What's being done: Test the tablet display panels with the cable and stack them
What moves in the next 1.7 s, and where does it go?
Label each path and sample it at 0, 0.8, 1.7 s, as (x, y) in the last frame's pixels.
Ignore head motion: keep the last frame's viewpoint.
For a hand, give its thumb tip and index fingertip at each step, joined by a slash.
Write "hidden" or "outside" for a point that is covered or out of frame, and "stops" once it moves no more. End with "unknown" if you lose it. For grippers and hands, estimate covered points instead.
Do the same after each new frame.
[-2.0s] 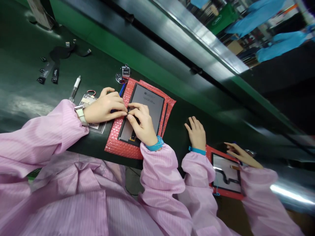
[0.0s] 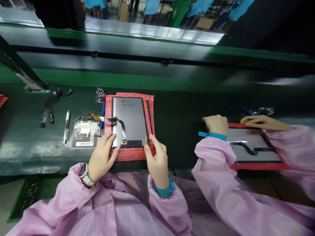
tablet display panel with black ribbon cable: (130, 122) (92, 116) hidden
left hand: (118, 147)/(119, 136) (81, 113)/(83, 103) unknown
right hand: (147, 145)/(149, 135) (92, 148)/(98, 129) (103, 153)/(113, 129)

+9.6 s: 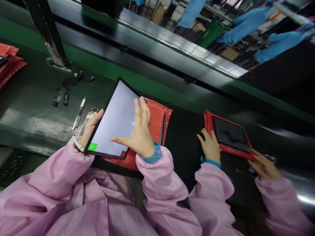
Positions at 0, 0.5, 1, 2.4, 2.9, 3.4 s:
tablet display panel with black ribbon cable: (115, 120) (117, 123) (154, 131) (154, 136) (149, 131) (145, 127)
left hand: (105, 109)/(117, 112) (105, 108)/(118, 111) (174, 134)/(163, 108) (94, 141)/(103, 132) (110, 153)/(119, 143) (116, 117)/(121, 105)
right hand: (107, 137)/(132, 99) (125, 117)/(122, 107) unknown

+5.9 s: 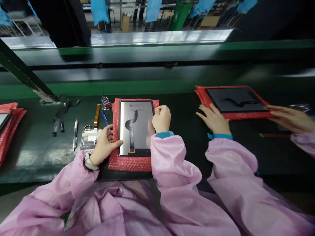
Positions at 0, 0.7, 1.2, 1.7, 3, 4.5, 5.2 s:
tablet display panel with black ribbon cable: (136, 128) (77, 127) (33, 125) outside hidden outside hidden
red bubble wrap sheet: (134, 136) (79, 138) (39, 133) outside outside outside hidden
blue marker pen: (105, 119) (105, 119) (105, 119) (105, 119) (105, 119) (110, 120) (141, 154)
left hand: (124, 140)/(117, 126) (60, 133)/(66, 133) unknown
right hand: (228, 106)/(210, 103) (237, 107)/(209, 102) (230, 110)/(210, 103) (224, 113)/(208, 101) (232, 132)/(219, 119) unknown

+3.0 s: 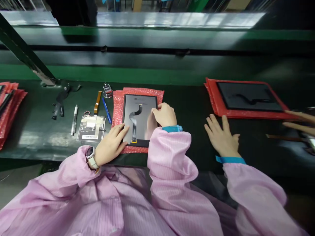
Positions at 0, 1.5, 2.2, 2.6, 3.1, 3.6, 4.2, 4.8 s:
blue marker pen: (107, 111) (109, 107) (137, 144) (135, 151) (142, 162) (160, 136) (166, 137) (146, 163)
left hand: (126, 141)/(130, 128) (112, 116)/(113, 114) (124, 147)/(129, 143) (125, 154)/(120, 165) (126, 164)/(111, 170) (120, 155)/(116, 163) (119, 156)/(117, 163) (120, 171)/(127, 164)

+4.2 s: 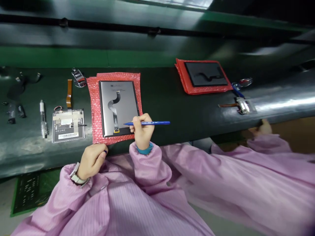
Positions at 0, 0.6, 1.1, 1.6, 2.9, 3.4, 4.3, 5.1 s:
tablet display panel with black ribbon cable: (120, 108) (120, 108) (120, 108) (120, 108) (119, 112) (117, 110) (119, 111) (112, 111)
blue marker pen: (147, 123) (133, 152) (140, 171) (127, 165) (87, 103) (75, 95) stops
orange flex test cable: (69, 93) (69, 93) (69, 93) (69, 93) (69, 93) (65, 96) (67, 90) (84, 107)
left hand: (104, 151)/(104, 159) (108, 166)/(115, 157) (111, 182)/(115, 171) (104, 170)/(102, 147) (94, 111)/(84, 115) (70, 102)/(64, 90) (69, 90)/(76, 93) (85, 106)/(88, 111)
right hand: (134, 117)/(136, 126) (118, 154)/(122, 156) unknown

